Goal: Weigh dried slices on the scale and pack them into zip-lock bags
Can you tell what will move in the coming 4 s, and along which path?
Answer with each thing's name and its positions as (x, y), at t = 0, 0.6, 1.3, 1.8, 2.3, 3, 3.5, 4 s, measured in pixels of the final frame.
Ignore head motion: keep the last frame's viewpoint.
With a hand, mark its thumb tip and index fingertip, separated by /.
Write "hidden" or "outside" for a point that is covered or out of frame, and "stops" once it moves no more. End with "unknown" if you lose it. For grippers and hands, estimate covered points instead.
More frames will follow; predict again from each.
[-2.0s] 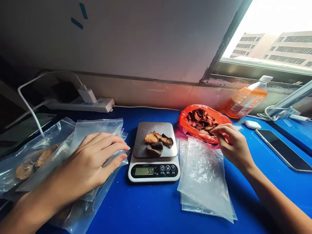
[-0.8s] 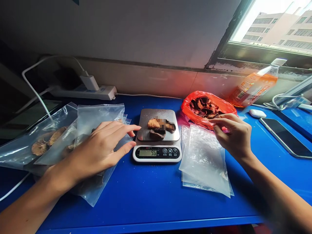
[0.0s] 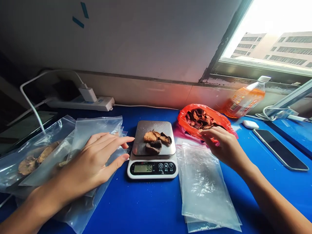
left hand: (127, 156)/(133, 142) (121, 156)/(129, 142) (124, 155)/(130, 146) (126, 159)/(132, 147) (125, 158)/(132, 147) (126, 158)/(133, 147) (127, 159)/(134, 149) (127, 160)/(134, 150)
right hand: (204, 138)/(200, 138) (198, 124)/(190, 125) (200, 125)/(194, 125) (200, 119)/(200, 122) (194, 132)/(192, 130) (199, 119)/(198, 119) (186, 122)/(183, 122) (186, 128)/(181, 127)

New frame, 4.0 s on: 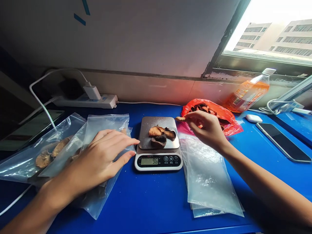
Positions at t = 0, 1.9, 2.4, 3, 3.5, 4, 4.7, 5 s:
clear zip-lock bag: (209, 175) (209, 175) (209, 175) (209, 175) (209, 175) (209, 175) (136, 132) (107, 149)
small dark dried slice: hidden hidden hidden (177, 123) (167, 124) (167, 124) hidden hidden
left hand: (133, 153)/(140, 144) (129, 143)/(136, 137) (129, 144)/(135, 138) (131, 146)/(136, 139) (129, 149)/(136, 140) (131, 147)/(138, 141) (133, 103)/(134, 87) (107, 109)/(111, 105)
right hand: (189, 122)/(184, 121) (199, 125)/(192, 123) (201, 127)/(193, 125) (181, 122)/(177, 117) (203, 146)/(199, 142) (206, 147)/(208, 149) (177, 105)/(175, 103) (132, 131)/(135, 117)

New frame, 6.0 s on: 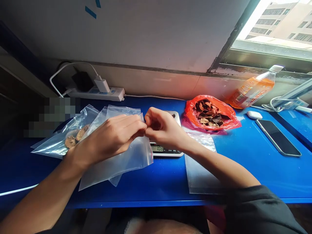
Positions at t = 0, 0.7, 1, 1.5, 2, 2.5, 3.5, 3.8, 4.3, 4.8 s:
clear zip-lock bag: (119, 156) (129, 134) (124, 131) (123, 131) (127, 132) (119, 129) (143, 154) (164, 149) (168, 154) (171, 168)
bunch of tan and dark dried slices: (164, 128) (164, 128) (164, 128) (161, 124) (172, 105) (134, 115) (135, 161) (154, 157) (160, 162) (165, 172)
left hand: (139, 132)/(142, 137) (146, 158)/(147, 115) (139, 139)/(136, 105) (141, 138)/(140, 108) (143, 139)/(142, 110) (147, 135)/(127, 101) (129, 117)/(133, 98) (158, 116)/(156, 111) (154, 124)/(150, 114) (165, 140)/(169, 140)
right hand: (147, 130)/(152, 125) (140, 153)/(133, 115) (164, 117)/(164, 101) (155, 126)/(155, 121) (165, 99)/(166, 102) (129, 107)/(132, 113) (163, 135)/(165, 139) (187, 128)/(188, 124) (191, 128)/(189, 119) (173, 141)/(170, 135)

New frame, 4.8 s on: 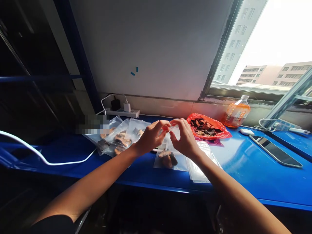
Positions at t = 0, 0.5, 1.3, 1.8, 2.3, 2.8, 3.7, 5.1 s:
clear zip-lock bag: (171, 150) (171, 152) (170, 141) (166, 141) (163, 144) (165, 148) (160, 142) (135, 133)
bunch of tan and dark dried slices: (167, 159) (168, 161) (166, 150) (159, 152) (156, 153) (158, 157) (150, 150) (128, 138)
left hand: (167, 131)/(169, 128) (167, 130)/(168, 132) (162, 121)/(157, 118) (161, 122)/(155, 114) (161, 124)/(158, 114) (165, 126)/(162, 120) (156, 119)/(153, 114) unknown
right hand: (173, 133)/(170, 126) (172, 131)/(173, 123) (184, 120)/(189, 116) (181, 123)/(188, 116) (181, 124)/(185, 121) (180, 129)/(181, 124) (181, 128)/(179, 127) (160, 114)/(164, 108)

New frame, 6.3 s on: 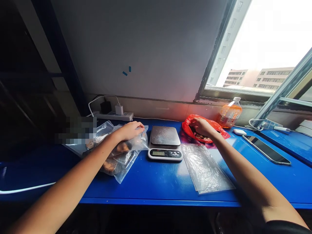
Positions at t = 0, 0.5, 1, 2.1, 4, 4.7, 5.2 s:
handful of dried slices: hidden hidden hidden (168, 135) (192, 143) (189, 149) (189, 149)
left hand: (144, 129)/(144, 130) (144, 129)/(145, 130) (145, 128)/(145, 130) (145, 129)/(145, 131) (144, 130)/(145, 131) (145, 136)/(146, 132) (145, 137)/(145, 132)
right hand: (196, 127)/(191, 126) (203, 125)/(200, 122) (193, 130)/(190, 129) (169, 135)/(167, 133) (196, 144)/(197, 144) (182, 151)/(177, 145) (186, 154)/(187, 153)

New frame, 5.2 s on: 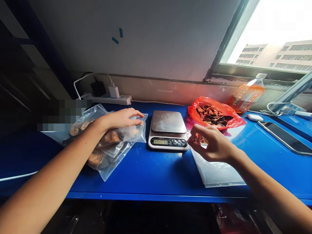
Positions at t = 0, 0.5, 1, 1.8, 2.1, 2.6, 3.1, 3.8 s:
handful of dried slices: (201, 140) (201, 140) (201, 140) (201, 140) (203, 134) (168, 122) (166, 117) (166, 117)
right hand: (192, 143)/(194, 143) (191, 144)/(189, 144) (184, 151)/(184, 152) (196, 138)/(196, 130) (200, 137)/(199, 138) (166, 119)/(164, 121) (211, 115)/(208, 116) (182, 120)/(178, 115)

